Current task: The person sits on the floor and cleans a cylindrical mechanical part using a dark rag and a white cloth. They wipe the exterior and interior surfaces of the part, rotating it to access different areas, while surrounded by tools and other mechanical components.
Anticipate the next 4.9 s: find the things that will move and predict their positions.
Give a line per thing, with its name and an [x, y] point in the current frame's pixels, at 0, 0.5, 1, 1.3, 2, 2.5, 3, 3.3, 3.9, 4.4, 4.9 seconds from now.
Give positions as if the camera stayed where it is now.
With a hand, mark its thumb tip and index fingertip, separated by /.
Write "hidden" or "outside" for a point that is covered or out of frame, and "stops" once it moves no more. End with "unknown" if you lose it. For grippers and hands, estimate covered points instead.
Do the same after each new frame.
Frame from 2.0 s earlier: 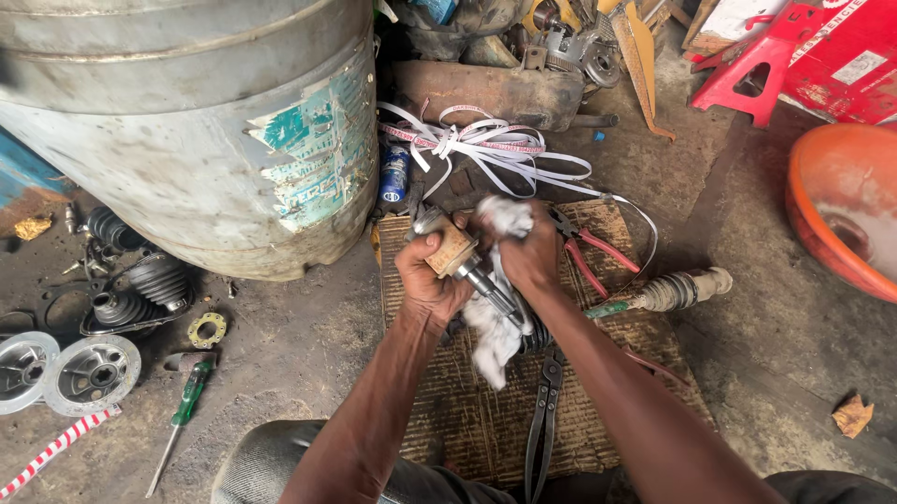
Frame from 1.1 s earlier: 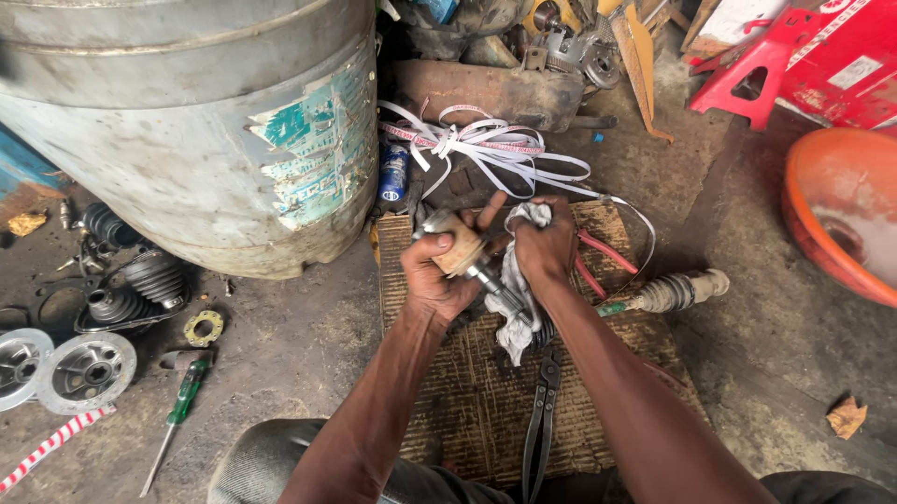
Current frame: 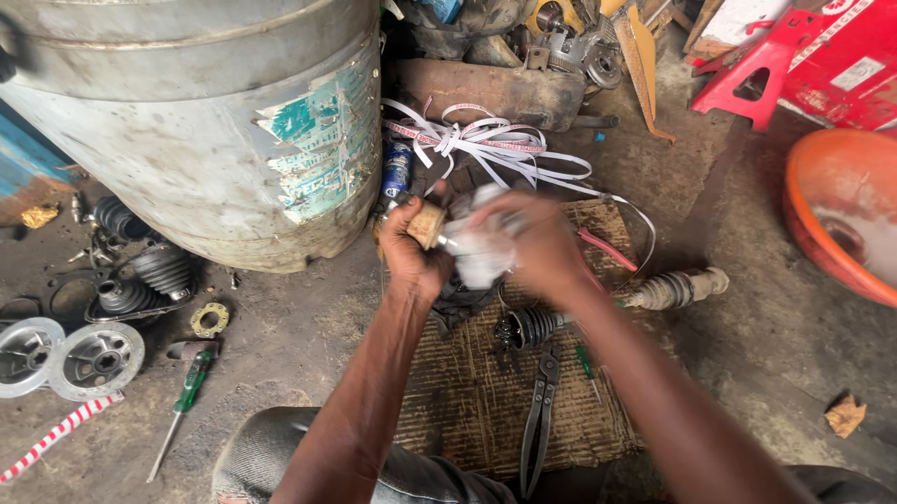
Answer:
metal joint housing with splined shaft: [430, 228] [459, 229] [462, 234] [464, 233] [448, 227] [450, 224] [466, 230] [483, 223] [452, 226] [467, 229] [488, 239]
stained white cloth: [481, 245] [480, 286] [491, 273] [484, 291] [466, 259] [469, 250] [485, 301] [501, 284] [481, 246] [499, 239] [482, 287]
left hand: [413, 202]/[424, 191] [444, 196]/[472, 189] [444, 198]/[464, 198] [441, 197]/[463, 206] [426, 193]/[451, 202] [425, 186]/[457, 195] [442, 195]/[480, 200] [474, 197]/[490, 205] [449, 198]/[460, 199] [460, 205]/[482, 200] [489, 219]/[509, 236]
right hand: [499, 237]/[495, 205] [480, 262]/[495, 217] [495, 251]/[492, 231] [495, 259]/[490, 247] [480, 271]/[498, 232] [481, 264]/[480, 221] [479, 276]/[477, 268] [496, 264]/[519, 261] [500, 234]/[491, 236] [492, 243]/[487, 240] [521, 251]/[489, 246]

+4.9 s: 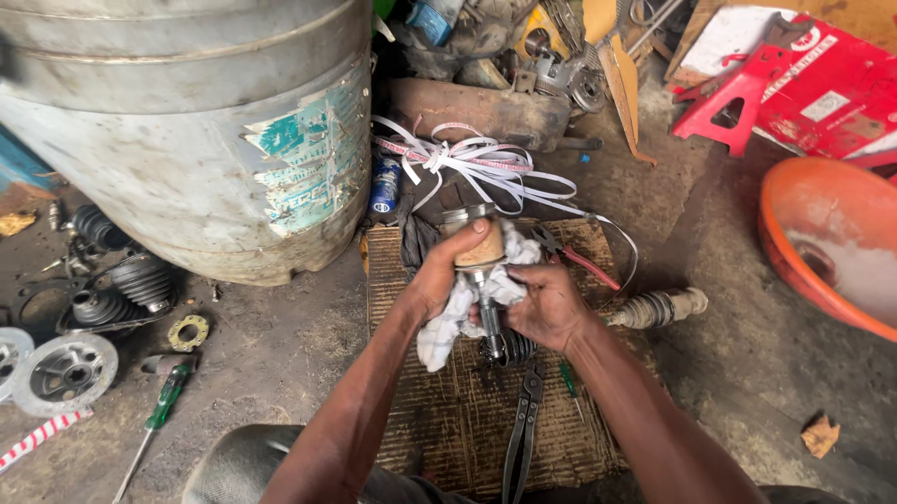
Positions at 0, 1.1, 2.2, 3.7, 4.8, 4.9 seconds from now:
metal joint housing with splined shaft: [476, 249] [488, 264] [539, 294] [508, 309] [524, 293] [523, 296]
stained white cloth: [469, 297] [594, 263] [620, 279] [536, 291] [623, 272] [576, 276]
left hand: [477, 229]/[498, 246] [519, 302]/[502, 286] [541, 338]/[528, 321] [490, 308]/[497, 304] [491, 307]/[498, 280] [497, 303]/[501, 278]
right hand: [507, 261]/[477, 256] [630, 230]/[604, 231] [615, 247]/[625, 230] [540, 307]/[551, 286] [630, 278]/[627, 256] [596, 295]/[589, 265]

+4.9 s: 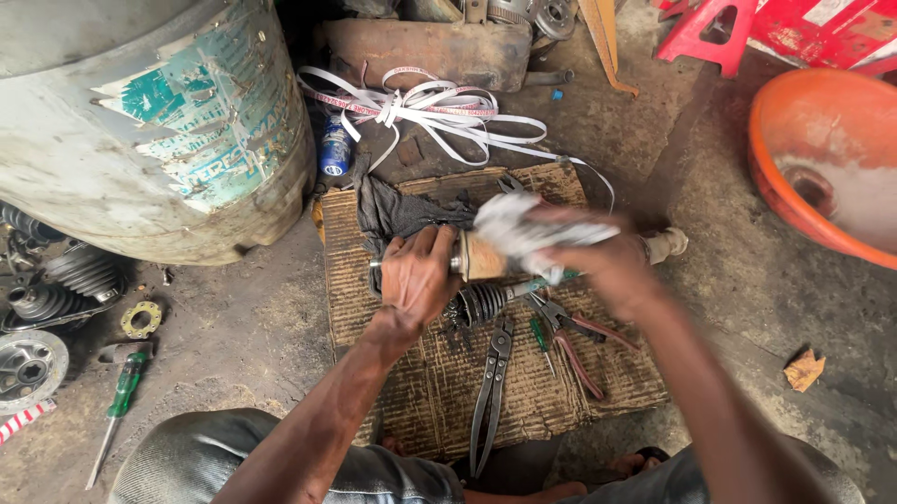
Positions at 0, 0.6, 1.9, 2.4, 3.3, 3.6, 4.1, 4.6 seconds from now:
metal joint housing with splined shaft: [472, 258] [480, 279] [489, 284] [471, 263] [482, 263] [465, 265] stops
stained white cloth: [521, 232] [491, 259] [490, 271] [479, 262] [510, 298] [485, 283] [498, 285] [482, 273]
left hand: [445, 266]/[447, 239] [452, 287]/[455, 270] [458, 263]/[460, 260] [452, 268]/[454, 258] [445, 238]/[452, 232] [440, 261]/[447, 251] [446, 259]/[457, 229] [457, 273]/[448, 269]
right hand: [542, 252]/[536, 219] [494, 260]/[493, 238] [489, 247]/[485, 255] [488, 239]/[495, 239] [477, 235]/[481, 249] [474, 239]/[492, 256] [479, 298]/[494, 240] [473, 299]/[484, 234]

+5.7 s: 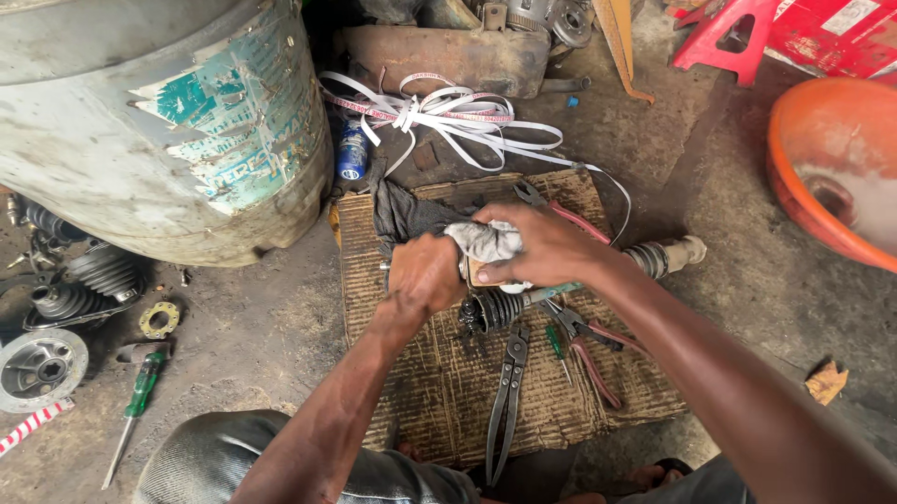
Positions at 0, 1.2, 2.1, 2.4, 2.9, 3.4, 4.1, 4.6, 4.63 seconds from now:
metal joint housing with splined shaft: [478, 269] [495, 273] [484, 263] [476, 264] [476, 259] [467, 250] [442, 235] [436, 244] [437, 243]
stained white cloth: [488, 248] [532, 285] [564, 250] [562, 256] [534, 246] [538, 258] [530, 239] stops
left hand: [454, 279]/[446, 267] [498, 331]/[500, 297] [489, 306]/[497, 258] [477, 286]/[487, 247] [488, 290]/[494, 234] [491, 301]/[495, 240] [466, 275]/[465, 227] [457, 261]/[458, 225] [459, 263]/[463, 226]
right hand: [474, 281]/[475, 221] [512, 273]/[525, 253] [571, 230]/[573, 220] [583, 254]/[577, 229] [573, 245]/[565, 239] [568, 230]/[562, 233] [621, 216]/[601, 194] [608, 197]/[595, 187] [609, 197]/[596, 185]

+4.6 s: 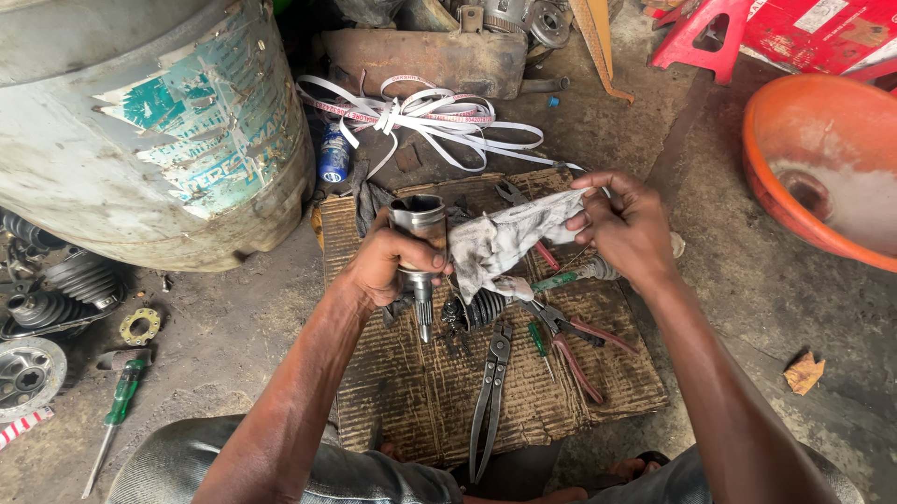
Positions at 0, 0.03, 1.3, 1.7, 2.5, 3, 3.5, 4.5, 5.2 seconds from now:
metal joint housing with splined shaft: [419, 245] [420, 244] hidden [472, 270] [465, 252] [456, 267] [468, 262] [463, 301] [462, 263]
stained white cloth: [507, 241] [507, 240] [488, 291] [482, 324] [519, 286] [513, 305] [565, 277] [495, 326] [580, 275]
left hand: [440, 261]/[441, 226] [442, 263]/[446, 226] [490, 289]/[493, 245] [467, 281]/[485, 251] [464, 274]/[469, 227] [462, 260]/[470, 241] [454, 283]/[470, 233] [444, 350]/[478, 293] [450, 289]/[479, 237]
right hand: [588, 195]/[575, 185] [589, 195]/[576, 183] [496, 321]/[492, 277] [488, 334]/[487, 313] [526, 263]/[507, 266] [551, 238]/[507, 252] [614, 216]/[553, 230] [518, 336]/[527, 338] [578, 264]/[578, 240]

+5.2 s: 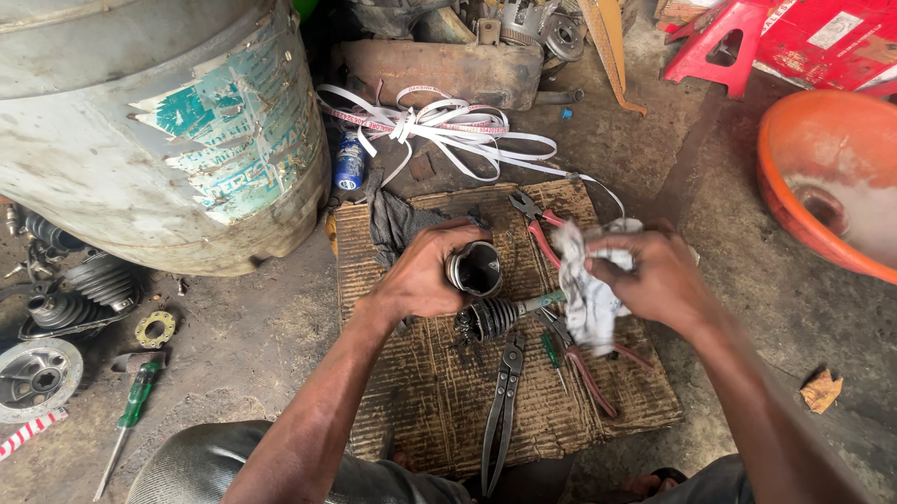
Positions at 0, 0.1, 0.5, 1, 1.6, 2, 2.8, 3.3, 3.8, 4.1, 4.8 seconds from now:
metal joint housing with splined shaft: [471, 270] [471, 269] [470, 275] [477, 278] [484, 286] [496, 296] [460, 271] [487, 283] [476, 273] [474, 284] [478, 271]
stained white cloth: [589, 284] [593, 286] [598, 267] [576, 272] [538, 296] [514, 310] [558, 302] [493, 333] [482, 307] [494, 313] [482, 317]
left hand: [459, 296]/[488, 245] [459, 296]/[489, 246] [461, 304]/[483, 268] [466, 310]/[488, 273] [489, 322]/[518, 274] [484, 319]/[515, 276] [454, 298]/[471, 261] [460, 298]/[494, 259] [442, 288]/[479, 246] [452, 282]/[486, 246] [467, 273]/[483, 239]
right hand: [587, 273]/[587, 249] [595, 275]/[594, 252] [657, 253]/[618, 230] [633, 262]/[615, 235] [558, 260]/[570, 244] [548, 350]/[511, 299] [565, 311]/[549, 282] [513, 331]/[494, 288] [508, 313]/[494, 282] [502, 288]/[495, 304] [494, 308]/[487, 316]

